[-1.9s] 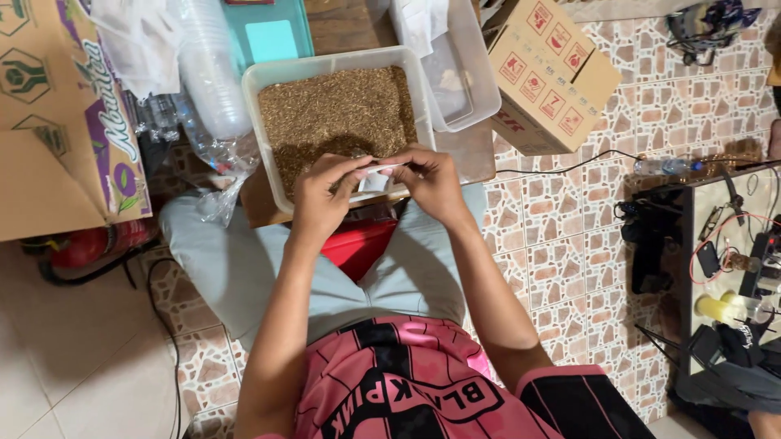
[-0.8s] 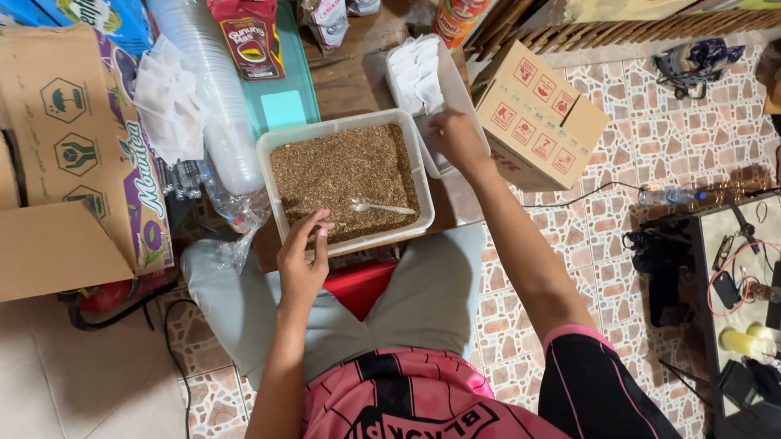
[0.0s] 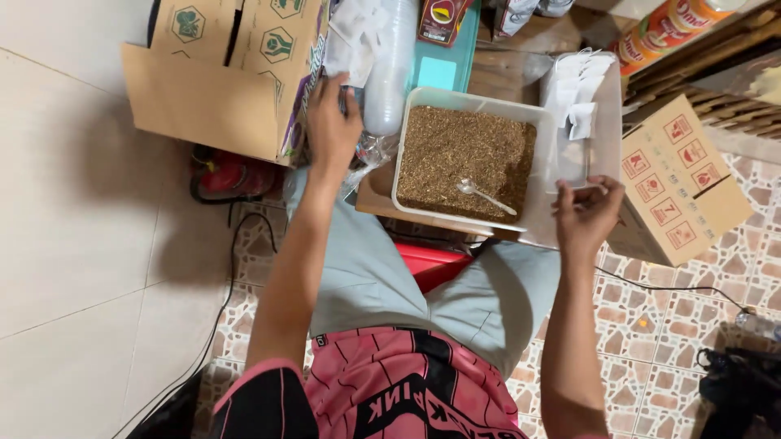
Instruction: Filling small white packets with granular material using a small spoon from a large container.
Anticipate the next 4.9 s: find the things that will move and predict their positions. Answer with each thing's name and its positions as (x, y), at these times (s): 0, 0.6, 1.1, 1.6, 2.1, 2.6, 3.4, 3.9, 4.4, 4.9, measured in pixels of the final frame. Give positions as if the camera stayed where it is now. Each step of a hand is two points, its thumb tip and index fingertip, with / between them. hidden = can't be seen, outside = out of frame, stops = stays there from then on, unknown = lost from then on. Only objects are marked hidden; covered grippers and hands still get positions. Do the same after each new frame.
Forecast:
small white packet: hidden (352, 26) (341, 11) (361, 18) (468, 207) (454, 209) (453, 208) (445, 218) stops
left hand: (348, 93)/(347, 74) (343, 42)/(343, 28) (333, 20)/(329, 14) (348, 25)/(340, 13) (459, 210)/(471, 200) (445, 207)/(449, 194) (449, 218)/(461, 194) (453, 220)/(452, 213) (447, 216)/(447, 214) (454, 222)/(448, 214)
right hand: (560, 185)/(589, 182) (531, 226)/(533, 231) (541, 229)/(544, 232) (531, 232)/(534, 234) (462, 210)/(468, 190) (504, 207)/(526, 192) (463, 223)/(459, 223) (458, 227)/(453, 227) (464, 227)/(465, 219) (459, 232)/(462, 231)

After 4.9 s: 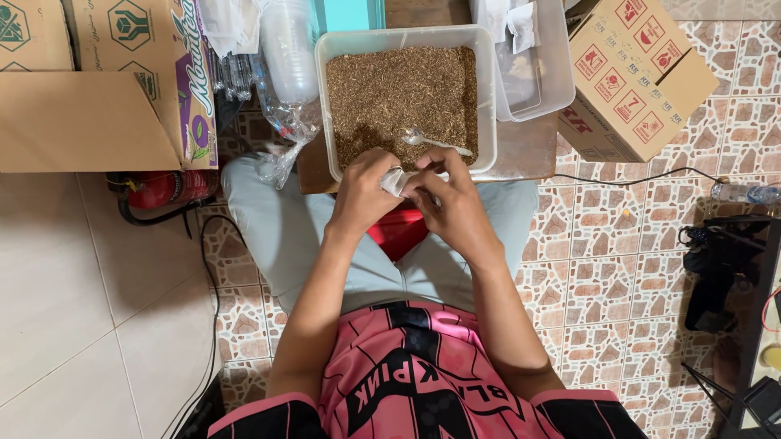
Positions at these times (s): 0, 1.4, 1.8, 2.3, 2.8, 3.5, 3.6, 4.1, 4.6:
small white packet: (394, 182) (358, 164) (357, 164) (354, 163) (355, 162) (357, 156) (358, 155) (375, 145) (377, 143)
small metal spoon: (432, 141) (432, 141) (429, 141) (425, 130) (464, 140) (434, 115) (424, 125) (450, 129) (455, 131)
left hand: (406, 179)/(397, 173) (389, 150)/(373, 155) (384, 147)/(368, 154) (382, 144)/(365, 153) (383, 142)/(366, 151) (382, 137)/(367, 144) (380, 136)/(368, 143) (391, 139)/(377, 139) (404, 143)/(380, 140)
right hand: (409, 192)/(411, 191) (468, 138)/(469, 139) (471, 145)/(473, 143) (465, 121)/(461, 127) (494, 112)/(490, 132) (467, 119)/(454, 124) (450, 131)/(439, 134) (485, 134)/(479, 127) (505, 136)/(508, 121)

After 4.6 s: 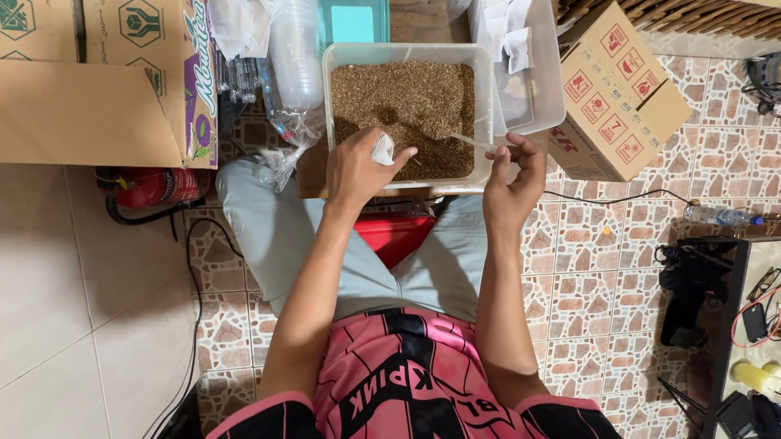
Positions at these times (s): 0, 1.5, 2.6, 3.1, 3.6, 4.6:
small white packet: (383, 150) (380, 153) (372, 150) (360, 151) (377, 155) (379, 155)
small metal spoon: (465, 139) (401, 148) (424, 122) (408, 141) (436, 140) (408, 145)
left hand: (410, 151)/(386, 147) (414, 157)/(386, 141) (406, 153)/(378, 137) (395, 153)/(371, 142) (405, 162)/(382, 142) (410, 163)/(385, 140)
right hand: (507, 148)/(510, 134) (452, 146)/(459, 124) (494, 124)/(501, 102) (443, 144)/(448, 127) (487, 147)/(498, 127) (453, 140)/(466, 121)

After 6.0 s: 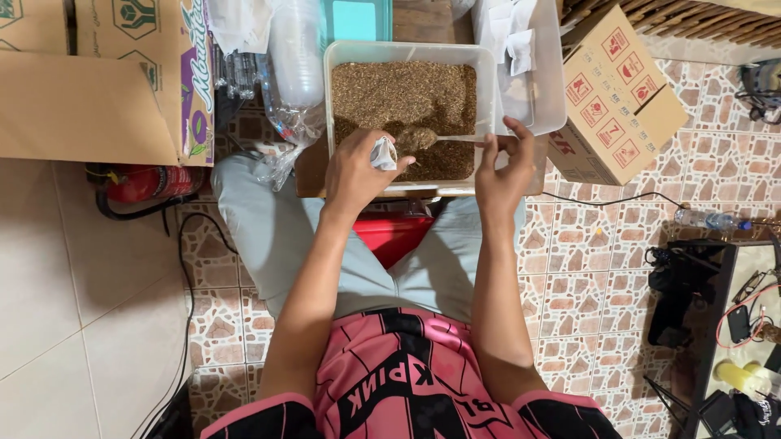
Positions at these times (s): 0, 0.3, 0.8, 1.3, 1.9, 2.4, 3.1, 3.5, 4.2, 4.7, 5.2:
small white packet: (384, 154) (386, 152) (385, 154) (385, 152) (383, 151) (384, 150) (383, 151) (384, 151) (382, 152) (377, 151) (407, 146)
small metal spoon: (449, 138) (453, 140) (428, 151) (427, 148) (454, 134) (468, 131) (477, 134) (460, 139) (422, 153) (461, 141) (454, 147)
left hand: (410, 160)/(389, 140) (411, 160)/(391, 138) (408, 162)/(392, 137) (407, 160)/(390, 134) (410, 158)/(389, 124) (409, 157)/(387, 122) (410, 157)/(388, 124) (409, 157)/(389, 122) (394, 157)/(391, 122) (408, 156)/(386, 120) (431, 142)/(406, 106)
right hand: (494, 138)/(507, 119) (506, 138)/(520, 120) (475, 141)/(487, 123) (482, 139)/(495, 120) (505, 135)/(523, 122) (516, 135)/(534, 123) (522, 138)/(540, 126) (509, 140)/(529, 125) (443, 154)/(456, 139) (494, 146)/(511, 133) (412, 173)/(430, 159)

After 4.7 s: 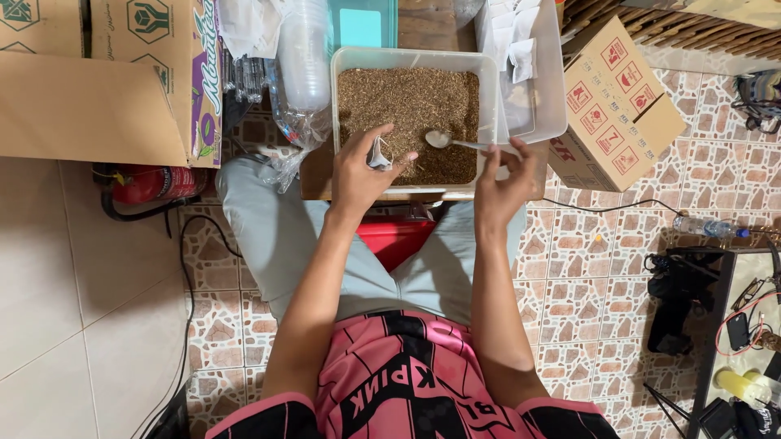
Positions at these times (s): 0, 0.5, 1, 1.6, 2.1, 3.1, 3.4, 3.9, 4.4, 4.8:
small white packet: (379, 155) (410, 149) (430, 134) (422, 140) (436, 133) (435, 140) (437, 138) (430, 145) (428, 143) (413, 141)
left hand: (409, 159)/(389, 124) (433, 146)/(408, 110) (420, 156)/(403, 107) (404, 143)/(407, 124) (368, 148)/(383, 128) (421, 138)/(425, 132) (419, 135)/(424, 132) (410, 136)/(416, 135) (407, 141)/(413, 138) (399, 142)/(404, 138)
right hand: (494, 150)/(511, 137) (415, 176)/(432, 163) (446, 141)/(451, 143) (441, 142)/(446, 143) (453, 138)/(459, 140) (448, 148)/(453, 147) (451, 142)/(455, 142) (449, 144)/(455, 145) (445, 147)/(449, 146) (485, 131)/(486, 165)

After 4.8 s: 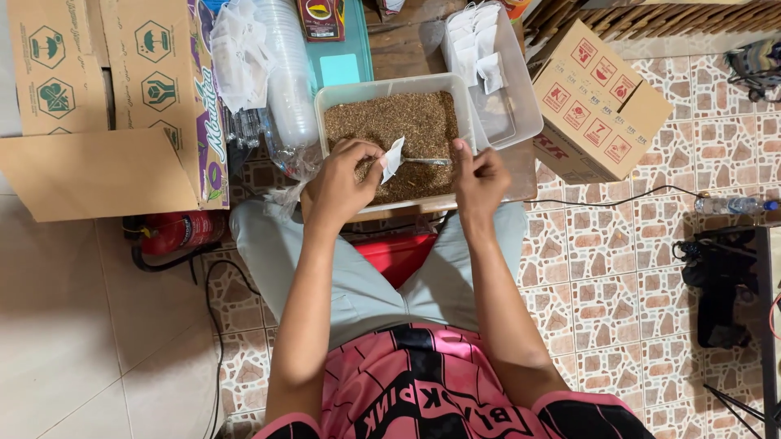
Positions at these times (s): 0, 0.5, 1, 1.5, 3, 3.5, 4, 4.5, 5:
small white packet: (392, 160) (392, 168) (392, 171) (388, 163) (396, 166) (409, 174) (408, 172) (404, 166) (423, 152)
left hand: (380, 163)/(383, 158) (376, 162)/(380, 156) (383, 162)/(387, 155) (381, 157)/(384, 155) (387, 168)/(390, 168) (400, 169)/(401, 167) (399, 166)/(399, 164) (392, 160)/(392, 160) (340, 177)/(358, 141)
right hand: (456, 141)/(463, 171) (401, 168)/(407, 161) (405, 164)/(411, 158) (415, 178)/(436, 129) (410, 164)/(405, 166) (423, 163)/(425, 166) (423, 167)/(423, 168) (414, 166)/(427, 137) (442, 146)/(438, 145)

